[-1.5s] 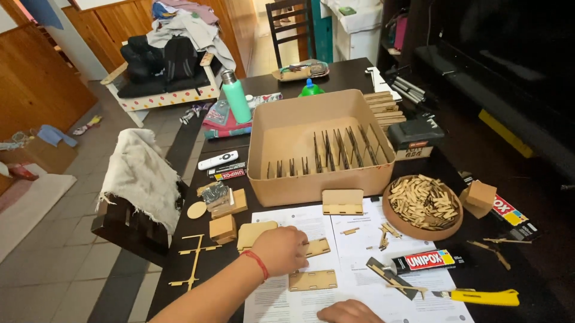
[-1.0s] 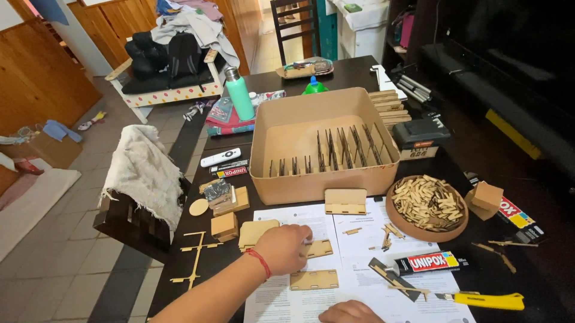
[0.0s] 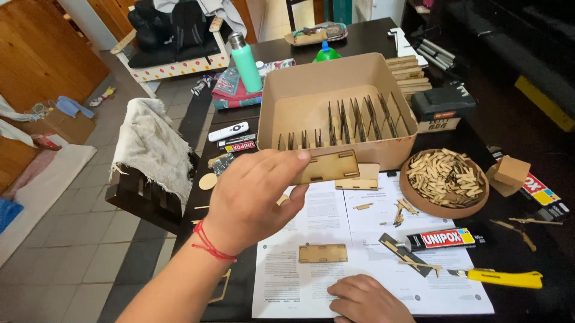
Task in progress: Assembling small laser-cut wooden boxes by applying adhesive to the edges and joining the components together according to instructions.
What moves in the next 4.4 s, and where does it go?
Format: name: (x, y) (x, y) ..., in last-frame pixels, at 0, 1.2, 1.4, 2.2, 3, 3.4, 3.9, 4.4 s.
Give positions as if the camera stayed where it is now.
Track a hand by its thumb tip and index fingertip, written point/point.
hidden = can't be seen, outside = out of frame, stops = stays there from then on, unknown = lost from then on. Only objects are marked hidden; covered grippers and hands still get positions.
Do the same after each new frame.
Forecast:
slotted rectangular wooden panel: (325, 168) (308, 178) (320, 178) (327, 229) stops
left hand: (301, 179)/(304, 158) (301, 193)/(307, 164) (306, 202)/(312, 170) (307, 238)/(311, 232) (311, 263)/(309, 254) (312, 275)/(315, 275) (309, 261)/(313, 252) (310, 269)/(315, 245)
right hand: (332, 320)/(335, 308) (456, 276)/(412, 256) (423, 311)/(411, 301) outside (440, 252)/(429, 227) (379, 286)/(374, 268) (356, 260)/(353, 252) (447, 252)/(426, 226)

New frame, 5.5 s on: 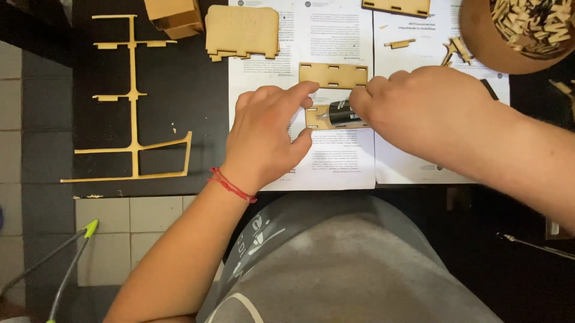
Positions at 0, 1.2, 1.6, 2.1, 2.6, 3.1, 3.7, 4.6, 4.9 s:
black Unipox glue tube: (349, 112) (348, 115) (349, 113) (351, 113) (363, 112) (363, 114) (390, 114) (380, 115) (372, 114)
right hand: (401, 106)/(388, 111) (398, 108)/(389, 112) (395, 108)/(390, 112) (407, 109)/(394, 111) (425, 110)/(407, 111) (433, 112)/(407, 115) (447, 112)/(434, 116) (438, 109)/(426, 116) (431, 107)/(418, 114)

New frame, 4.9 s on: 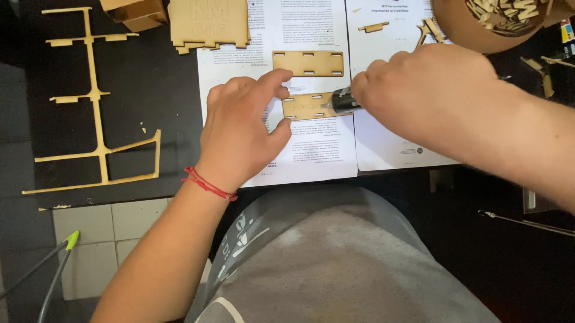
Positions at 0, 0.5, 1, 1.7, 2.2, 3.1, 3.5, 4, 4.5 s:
black Unipox glue tube: (348, 100) (379, 100) (381, 125) (388, 125) (392, 118) (427, 141) (396, 167) (339, 167) (331, 169)
left hand: (282, 122)/(289, 79) (281, 122)/(289, 80) (283, 124)/(290, 84) (288, 121)/(293, 86) (286, 122)/(292, 88) (289, 120)/(294, 85) (316, 127)/(317, 122) (337, 137)/(355, 136) (343, 129)/(347, 142)
right hand: (406, 90)/(394, 98) (404, 114)/(417, 100) (379, 148)/(374, 113) (377, 144)/(380, 110) (388, 131)/(415, 138) (422, 121)/(378, 143) (402, 139)/(363, 169) (365, 174)/(345, 183) (450, 122)/(447, 109)

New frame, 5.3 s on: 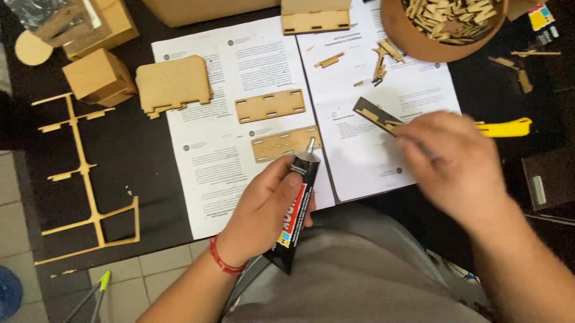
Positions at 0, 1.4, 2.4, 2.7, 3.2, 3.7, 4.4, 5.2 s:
slotted rectangular wooden panel: (286, 144) (286, 144) (286, 144) (286, 144) (283, 146) (279, 147) (271, 149) (291, 157)
black Unipox glue tube: (294, 208) (286, 201) (366, 193) (376, 190) (409, 88) stops
thin wooden stick: (399, 126) (408, 125) (407, 130) (407, 130) (407, 130) (407, 130) (410, 117) (329, 169)
left hand: (297, 174)/(309, 179) (280, 173)/(291, 162) (299, 209)/(299, 188) (257, 183)/(247, 146) (251, 169)/(248, 141) (252, 173)/(248, 150) (248, 180)/(240, 152) (264, 208)/(242, 187)
right hand: (401, 143)/(397, 135) (427, 120)/(425, 114) (372, 227)/(328, 189) (402, 211)/(343, 190) (417, 109)/(404, 67) (426, 109)/(415, 78) (427, 128)/(429, 125) (354, 184)/(349, 175)

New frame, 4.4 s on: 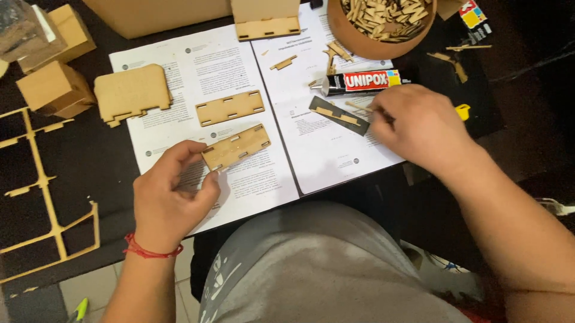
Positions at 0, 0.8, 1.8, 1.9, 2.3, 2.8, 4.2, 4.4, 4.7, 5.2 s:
slotted rectangular wooden panel: (236, 148) (255, 151) (262, 151) (262, 152) (262, 153) (262, 156) (258, 162) stops
thin wooden stick: (362, 108) (285, 158) (266, 170) (272, 165) (265, 167) (279, 147) (288, 148) (287, 153) (291, 143) (305, 137)
left hand: (213, 178)/(203, 151) (226, 201)/(201, 182) (231, 208)/(205, 186) (233, 209)/(206, 187) (232, 213)/(205, 189) (229, 212)/(204, 190) (228, 216)/(203, 197) (223, 215)/(201, 195) stops
right hand: (378, 117)/(381, 114) (311, 170)/(306, 163) (298, 180)/(290, 170) (295, 176)/(288, 166) (295, 180)/(287, 170) (311, 163)/(304, 154) (313, 161)/(307, 153) (315, 168)/(309, 159) (319, 159)/(315, 150) (332, 148)/(327, 139)

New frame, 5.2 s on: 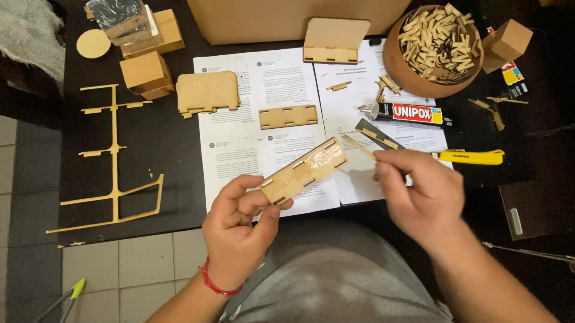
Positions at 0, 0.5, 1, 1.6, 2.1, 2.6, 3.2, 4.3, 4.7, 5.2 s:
slotted rectangular wooden panel: (304, 171) (291, 169) (294, 180) (295, 187) (294, 190) (294, 192) (294, 193) (301, 185) (301, 186) (265, 187)
thin wooden stick: (361, 149) (337, 158) (349, 167) (354, 168) (352, 160) (345, 164) (351, 186) (371, 181) (361, 191) (333, 205)
left hand: (274, 207)/(260, 184) (257, 195)/(251, 167) (257, 207)/(248, 177) (258, 218)/(247, 190) (257, 220)/(248, 194) (257, 220)/(246, 194) (254, 217)/(246, 191) (262, 215)/(254, 188) (268, 218)/(254, 183) (239, 206)/(221, 171)
right hand: (383, 163)/(379, 155) (362, 160)/(357, 156) (375, 162)/(369, 160) (382, 166)/(376, 164) (379, 158)/(372, 157) (374, 156)/(367, 157) (381, 178)/(368, 174) (373, 184)/(362, 181) (366, 188)/(357, 189) (337, 203)/(329, 208)

